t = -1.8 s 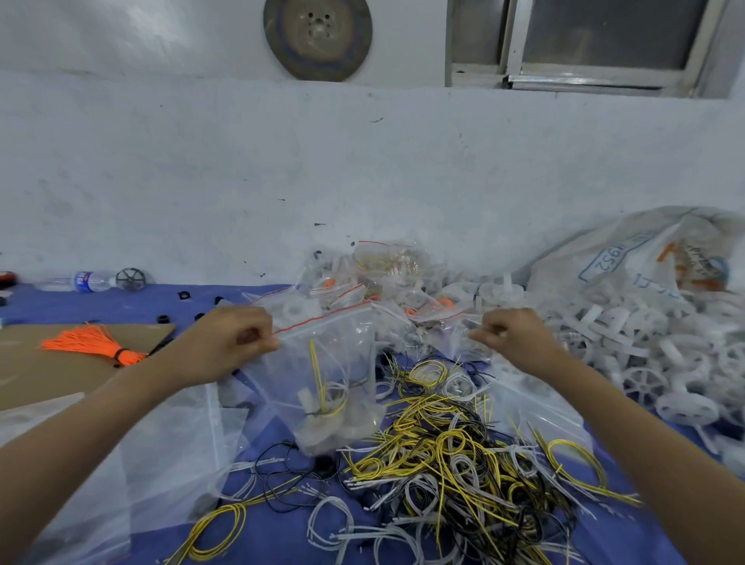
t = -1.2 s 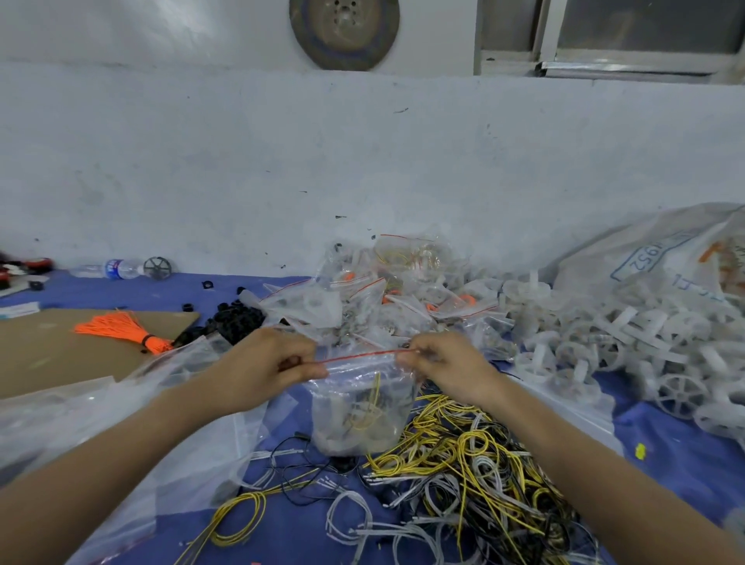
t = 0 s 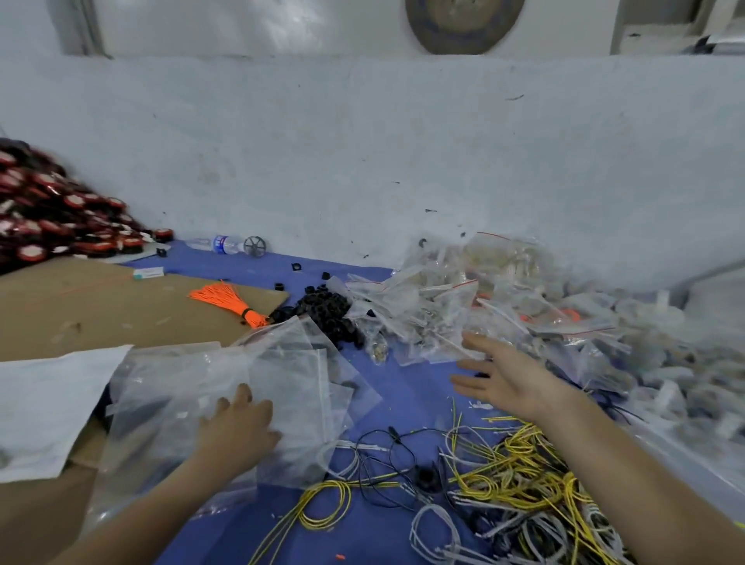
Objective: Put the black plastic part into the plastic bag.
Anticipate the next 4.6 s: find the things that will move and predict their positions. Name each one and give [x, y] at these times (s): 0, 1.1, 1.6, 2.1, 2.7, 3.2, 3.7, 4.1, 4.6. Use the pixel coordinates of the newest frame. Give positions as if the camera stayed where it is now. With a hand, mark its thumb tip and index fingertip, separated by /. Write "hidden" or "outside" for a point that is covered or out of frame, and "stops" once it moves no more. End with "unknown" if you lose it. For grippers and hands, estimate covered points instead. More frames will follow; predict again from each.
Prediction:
clear zip bag with red seal: [285, 414] [285, 414] [292, 399] [337, 379] [468, 503] [468, 489] [490, 473] [494, 425] [527, 484]
small bag of metal hardware: [378, 338] hidden [383, 343] [494, 449] [570, 535] [603, 561] [612, 538] outside [620, 535]
small black plastic part: hidden hidden [386, 345] [528, 468] [586, 499] [607, 503] [633, 504] hidden hidden
left hand: [272, 427]/[269, 414] [361, 398]/[357, 401] [354, 440]/[372, 399] [377, 376]/[376, 383] [503, 480]/[513, 494] [558, 510]/[553, 507] [520, 498]/[528, 473] [506, 458]/[506, 462] [565, 475]/[562, 502]
right hand: [460, 338]/[458, 343] [352, 348]/[359, 335] [384, 346]/[387, 345] [488, 437]/[490, 442] [540, 485]/[524, 489] [553, 491]/[565, 525] [582, 489]/[583, 520] [651, 480]/[638, 508] [599, 485]/[579, 468]

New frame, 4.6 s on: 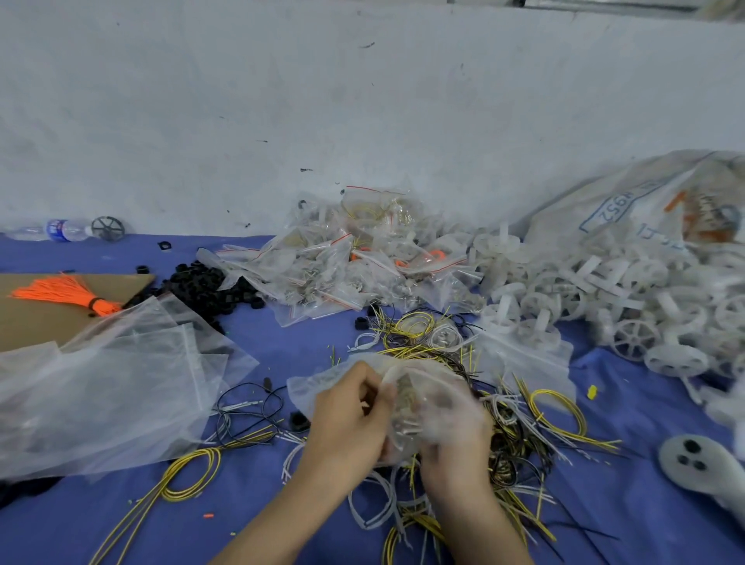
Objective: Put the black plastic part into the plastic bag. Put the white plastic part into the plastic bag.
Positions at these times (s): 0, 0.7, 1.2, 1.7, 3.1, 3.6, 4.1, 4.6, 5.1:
clear zip bag with red seal: [390, 402] [400, 423] [377, 368] [358, 347] [354, 342] [336, 342] [328, 337] [327, 339] [330, 331]
small bag of metal hardware: [419, 414] [405, 435] hidden hidden hidden hidden hidden hidden hidden
coiled white cable: [445, 337] [445, 337] [442, 333] [440, 330] [416, 285] [347, 320] hidden hidden hidden
coiled yellow and black cables: [413, 325] [413, 325] [413, 325] hidden hidden hidden [433, 274] [402, 322] [412, 305]
left hand: [392, 381]/[386, 403] [378, 370]/[377, 377] [351, 309]/[351, 316] [330, 298]/[331, 276] [327, 300]/[336, 300] [291, 297]/[311, 292] [279, 294]/[296, 290] [281, 295]/[299, 289] [332, 334]/[321, 267]
right hand: [426, 383]/[412, 374] [378, 402]/[361, 381] [501, 348]/[492, 356] [448, 345]/[446, 343] [431, 276]/[426, 282] [420, 331]/[416, 330] [439, 284]/[446, 295] [398, 341]/[408, 343] [416, 301]/[419, 312]

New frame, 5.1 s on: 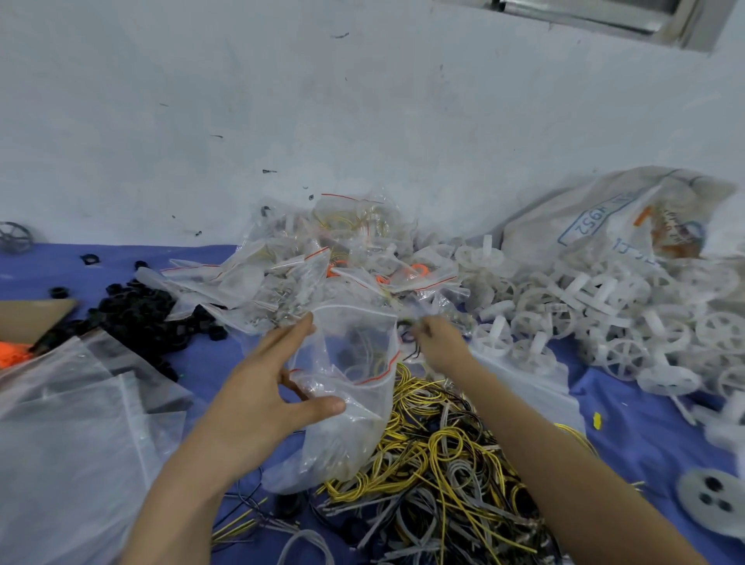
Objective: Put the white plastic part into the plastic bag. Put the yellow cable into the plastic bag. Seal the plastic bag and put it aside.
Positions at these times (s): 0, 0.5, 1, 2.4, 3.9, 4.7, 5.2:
clear zip bag with red seal: [340, 396] [362, 404] [361, 423] [357, 384] [379, 369] [355, 390] [402, 452]
coiled yellow and black cables: [410, 334] [455, 220] [386, 367] [359, 406] hidden hidden hidden
white plastic wheel: [492, 338] [492, 338] [492, 338] [492, 338] [498, 312] [373, 391] [418, 494]
left hand: [344, 404]/[320, 308] [350, 368]/[357, 385] [379, 350]/[378, 370] [305, 334]/[311, 338] [356, 343]/[354, 347] [319, 334]/[319, 338] [351, 420]/[387, 317]
right hand: [413, 328]/[419, 343] [448, 243]/[445, 246] [366, 375]/[365, 391] [539, 342]/[533, 340] [509, 310]/[507, 302] [413, 331]/[427, 324] [492, 385]/[478, 367]

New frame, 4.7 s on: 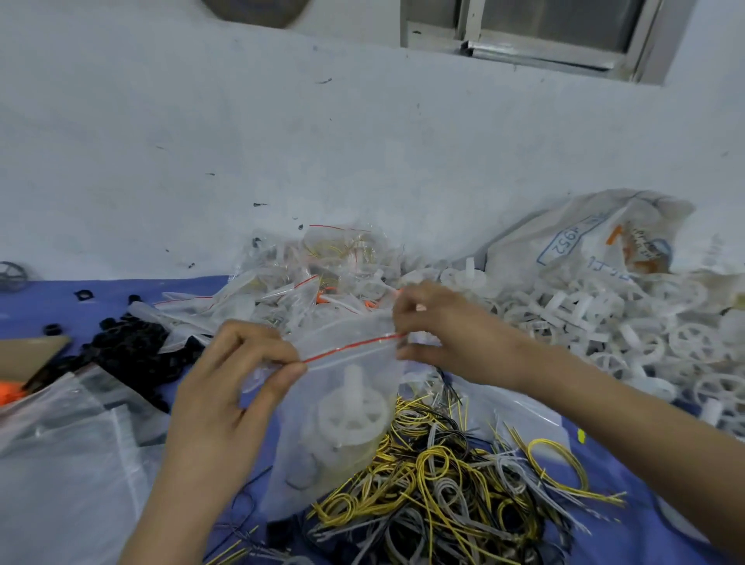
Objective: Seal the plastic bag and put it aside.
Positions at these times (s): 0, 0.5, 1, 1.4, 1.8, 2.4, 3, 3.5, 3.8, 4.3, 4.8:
clear zip bag with red seal: [338, 414] [381, 469] [387, 509] [380, 552] [381, 555] [394, 556] [398, 562] [396, 562] outside [396, 559] [403, 557]
white plastic wheel: [352, 412] [399, 519] [403, 559] hidden hidden hidden hidden hidden hidden hidden hidden
left hand: [301, 362]/[302, 366] [331, 441]/[358, 345] [331, 487]/[324, 487] [387, 500]/[369, 513] [379, 512]/[389, 524] [399, 529]/[394, 539] [397, 532]/[392, 540] [403, 544]/[394, 547] [407, 554]/[390, 559] [408, 556]/[389, 555] [407, 559]/outside
right hand: [393, 355]/[406, 347] [466, 403]/[453, 386] [482, 438]/[474, 429] [392, 544]/[376, 492] [399, 515]/[394, 502] [405, 522]/[404, 527] [406, 519]/[406, 519] [405, 519]/[407, 520] [409, 519]/[412, 524] [404, 525]/[408, 527] [412, 524]/[418, 527]

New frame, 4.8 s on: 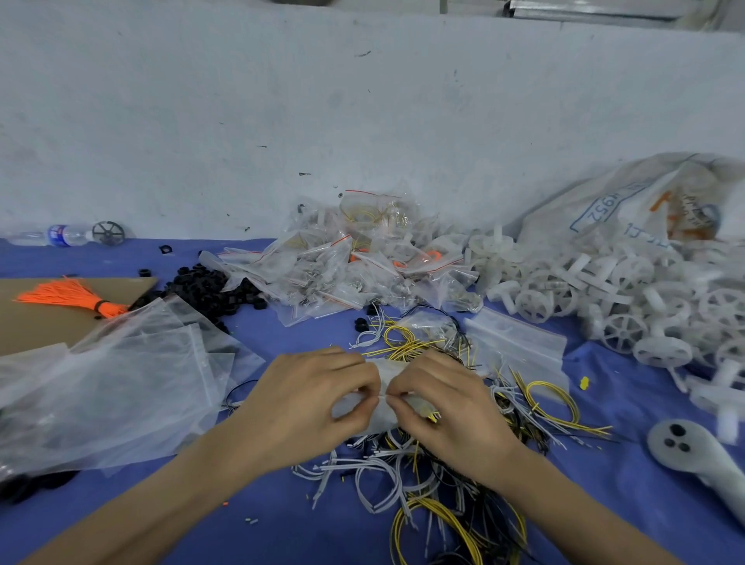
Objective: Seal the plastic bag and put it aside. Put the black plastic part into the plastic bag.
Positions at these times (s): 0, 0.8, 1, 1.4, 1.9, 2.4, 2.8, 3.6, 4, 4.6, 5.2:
clear zip bag with red seal: [378, 403] [383, 402] [386, 401] [385, 406] [379, 407] [377, 407] [393, 404] [351, 342] [366, 227] hidden hidden
clear zip bag: hidden hidden hidden hidden hidden hidden hidden [153, 393] [153, 393] [161, 376] [163, 376]
left hand: [378, 398]/[368, 405] [383, 403]/[374, 410] [382, 407]/[368, 412] [382, 404]/[358, 406] [366, 407]/[330, 407] [362, 407]/[328, 411] [394, 411]/[366, 416] [204, 380]/[192, 364] [165, 416]/[167, 394] [182, 372]/[182, 365] [184, 384]/[186, 377]
right hand: [389, 387]/[395, 392] [393, 395]/[399, 396] [397, 395]/[404, 401] [400, 392]/[417, 396] [405, 402]/[459, 399] [408, 402]/[428, 399] [402, 410]/[412, 415] [355, 266]/[371, 285] [394, 215]/[382, 244] [300, 355]/[299, 353] [256, 316]/[258, 307]

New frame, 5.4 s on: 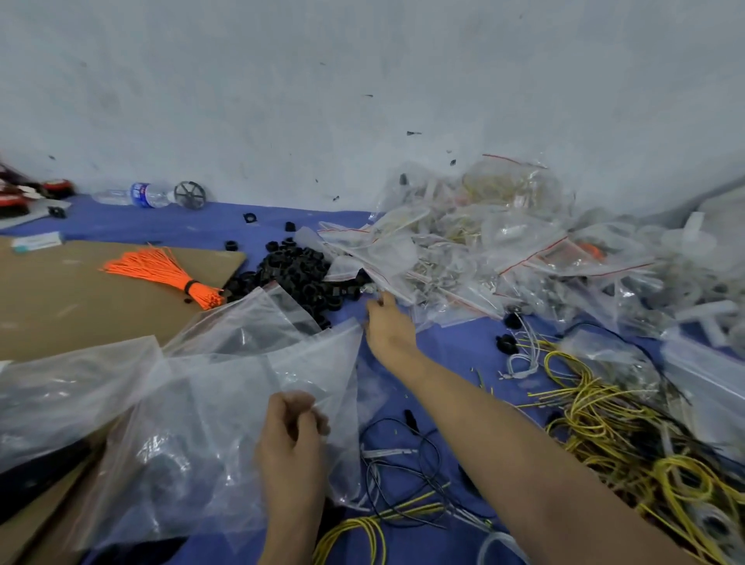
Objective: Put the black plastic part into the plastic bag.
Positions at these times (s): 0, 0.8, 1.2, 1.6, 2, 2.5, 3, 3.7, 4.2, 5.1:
clear zip bag: [285, 408] [428, 435] [414, 429] [407, 432] [401, 436] [381, 434] [380, 428] [383, 427] [386, 429] [467, 453]
small black plastic part: [375, 298] [499, 399] hidden hidden hidden hidden hidden hidden hidden hidden
small bag of metal hardware: hidden hidden hidden hidden hidden [433, 300] [433, 303] [518, 364] [520, 411] hidden
left hand: [304, 415]/[315, 405] [467, 402]/[473, 419] [445, 400]/[451, 377] [442, 399]/[439, 371] [426, 404]/[440, 383] [410, 407]/[418, 391] [409, 408]/[413, 386] [419, 406]/[423, 387] [430, 406]/[427, 374] [508, 436]/[508, 388]
right hand: [376, 316]/[372, 310] [465, 375]/[482, 402] [478, 375]/[485, 388] [510, 337]/[524, 332] [467, 352]/[476, 372] [420, 334]/[398, 327] [438, 332]/[419, 332] [539, 314]/[526, 307] [525, 399]/[526, 385] [483, 412]/[476, 406]

